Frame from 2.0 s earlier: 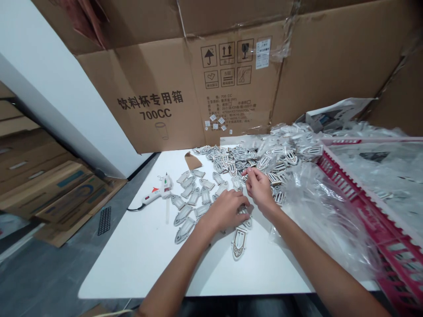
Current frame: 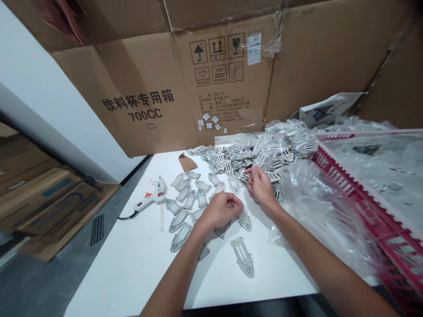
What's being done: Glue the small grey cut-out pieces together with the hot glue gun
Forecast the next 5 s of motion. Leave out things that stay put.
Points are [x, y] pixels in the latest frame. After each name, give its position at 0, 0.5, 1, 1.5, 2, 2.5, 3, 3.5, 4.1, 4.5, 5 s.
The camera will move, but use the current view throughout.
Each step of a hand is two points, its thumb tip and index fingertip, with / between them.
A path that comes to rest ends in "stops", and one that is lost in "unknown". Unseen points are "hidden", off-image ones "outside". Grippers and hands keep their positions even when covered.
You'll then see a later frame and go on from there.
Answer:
small translucent white sheets: [249, 173] [249, 175] [248, 175] [235, 184] [228, 189] [228, 189] [234, 184] stops
left hand: [242, 209]/[244, 211] [243, 210]/[244, 213] [241, 215]/[242, 216] [250, 205]/[247, 200] [233, 192]/[233, 193] [226, 186]/[224, 188] [244, 246]/[252, 246] [251, 263]/[253, 261] [246, 260]/[252, 262] [246, 259]/[251, 257] [248, 254]/[253, 251]
right hand: [252, 165]/[246, 173] [252, 165]/[246, 175] [251, 165]/[246, 174] [239, 173]/[234, 182] [230, 187]/[230, 186] [232, 187]/[236, 182] stops

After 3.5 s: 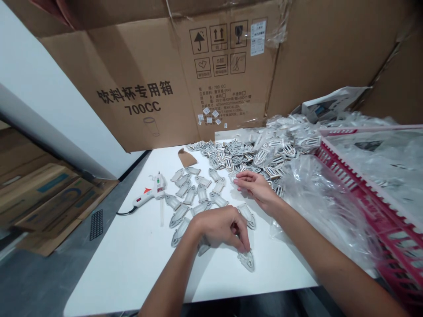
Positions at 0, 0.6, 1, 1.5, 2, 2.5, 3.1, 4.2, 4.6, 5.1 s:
grey arched window cut-out: [245, 256] [245, 256] [246, 257] [250, 252] [251, 252] [251, 246] stops
left hand: [252, 257]/[254, 255] [247, 254]/[253, 256] [247, 253]/[252, 251] [248, 248]/[254, 245] [251, 250]/[253, 243] [246, 193]/[236, 200] [223, 176]/[222, 177] [234, 182]/[234, 179] [236, 185]/[234, 188] [237, 189]/[235, 193]
right hand: [233, 181]/[238, 177] [233, 182]/[238, 178] [233, 181]/[238, 177] [233, 181]/[238, 177] [233, 181]/[239, 177] [235, 177]/[241, 174] [236, 177]/[241, 176] [249, 200]/[247, 198] stops

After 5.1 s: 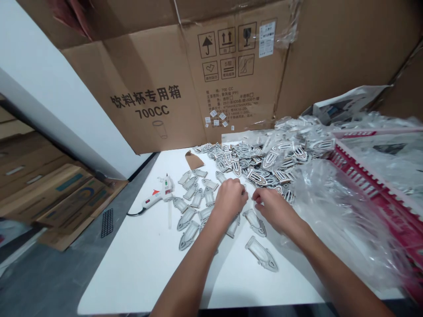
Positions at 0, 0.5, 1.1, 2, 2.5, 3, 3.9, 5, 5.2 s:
grey arched window cut-out: [244, 190] [246, 191] [249, 192] [248, 197] [247, 201] [247, 201] [247, 201] [246, 200] [248, 197]
small translucent white sheets: hidden hidden hidden [255, 195] [245, 186] [244, 188] [243, 191] [248, 198] [250, 196]
left hand: [245, 192]/[243, 196] [250, 181]/[251, 172] [239, 192]/[246, 193] [244, 191]/[243, 193] [240, 193]/[245, 188] [243, 191]/[246, 191] [243, 193]/[246, 191] [242, 192]/[244, 193] [242, 193]/[245, 195]
right hand: [260, 204]/[254, 201] [261, 203]/[254, 202] [258, 207]/[255, 204] [258, 199]/[254, 199] [249, 194]/[248, 190] [248, 194]/[246, 193] [247, 196]/[245, 195] [246, 201]/[244, 199] [250, 198]/[245, 198]

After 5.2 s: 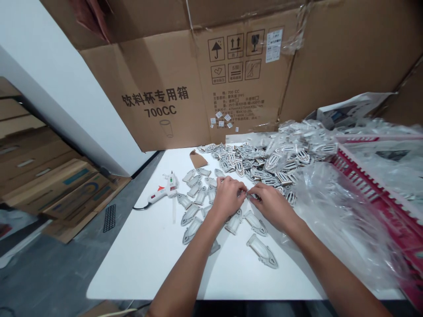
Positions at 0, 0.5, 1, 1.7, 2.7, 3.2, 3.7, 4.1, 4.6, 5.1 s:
white hot glue gun: [166, 188] [166, 188] [168, 187] [115, 177] [163, 162] [152, 201] [149, 215] [151, 212] [155, 210] [155, 211]
grey arched window cut-out: [250, 196] [246, 200] [230, 190] hidden hidden hidden hidden hidden hidden hidden
grey arched window cut-out: [192, 230] [192, 230] [192, 230] hidden [186, 240] [140, 251] [145, 239] [142, 237] stops
small translucent white sheets: [252, 195] [253, 197] [248, 193] [125, 235] hidden hidden hidden hidden hidden hidden
left hand: [244, 192]/[247, 194] [245, 198]/[248, 199] [173, 193]/[176, 183] [122, 190]/[122, 190] [181, 264]/[188, 252] [143, 257]/[140, 255] [135, 253]/[145, 240] [143, 236]/[142, 237] [144, 236]/[145, 235] [146, 236]/[148, 236]
right hand: [252, 198]/[247, 197] [254, 196]/[248, 198] [253, 191]/[247, 190] [125, 233]/[130, 219] [155, 173]/[163, 174] [154, 211]/[170, 216] [158, 220]/[161, 222] [160, 216]/[165, 219] [164, 214]/[170, 219] [164, 215]/[171, 217]

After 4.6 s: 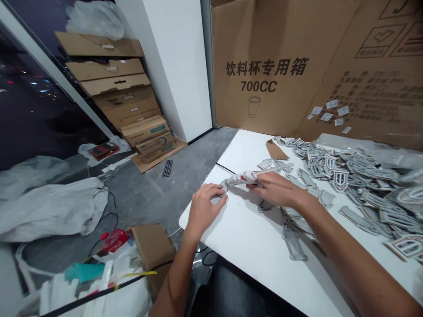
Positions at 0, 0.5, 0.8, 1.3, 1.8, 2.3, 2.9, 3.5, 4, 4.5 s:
white hot glue gun: [245, 178] [244, 179] [244, 179] [243, 178] [243, 177] [249, 173] [279, 145] [282, 140] [273, 144] [247, 171]
grey arched window cut-out: [219, 194] [219, 194] [219, 194] [219, 194] [217, 194] [219, 191] [220, 189] [231, 195] [222, 190] [218, 188]
left hand: [225, 196]/[226, 195] [226, 196]/[228, 197] [227, 196]/[228, 197] [226, 197]/[228, 196] [223, 196]/[226, 197] [223, 195]/[226, 194] [229, 196]/[226, 193] [222, 198]/[226, 187] [225, 195]/[222, 184] [221, 192]/[221, 191]

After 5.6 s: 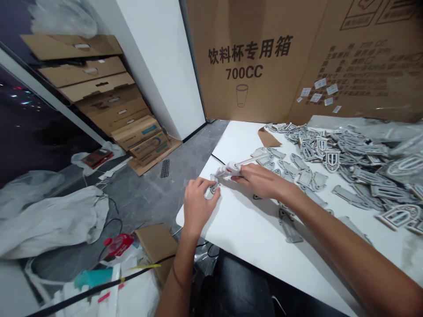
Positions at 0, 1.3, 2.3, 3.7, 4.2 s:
white hot glue gun: [231, 169] [235, 164] hidden [240, 159] [232, 169]
grey arched window cut-out: [214, 185] [214, 182] [219, 183] [241, 143] [241, 143]

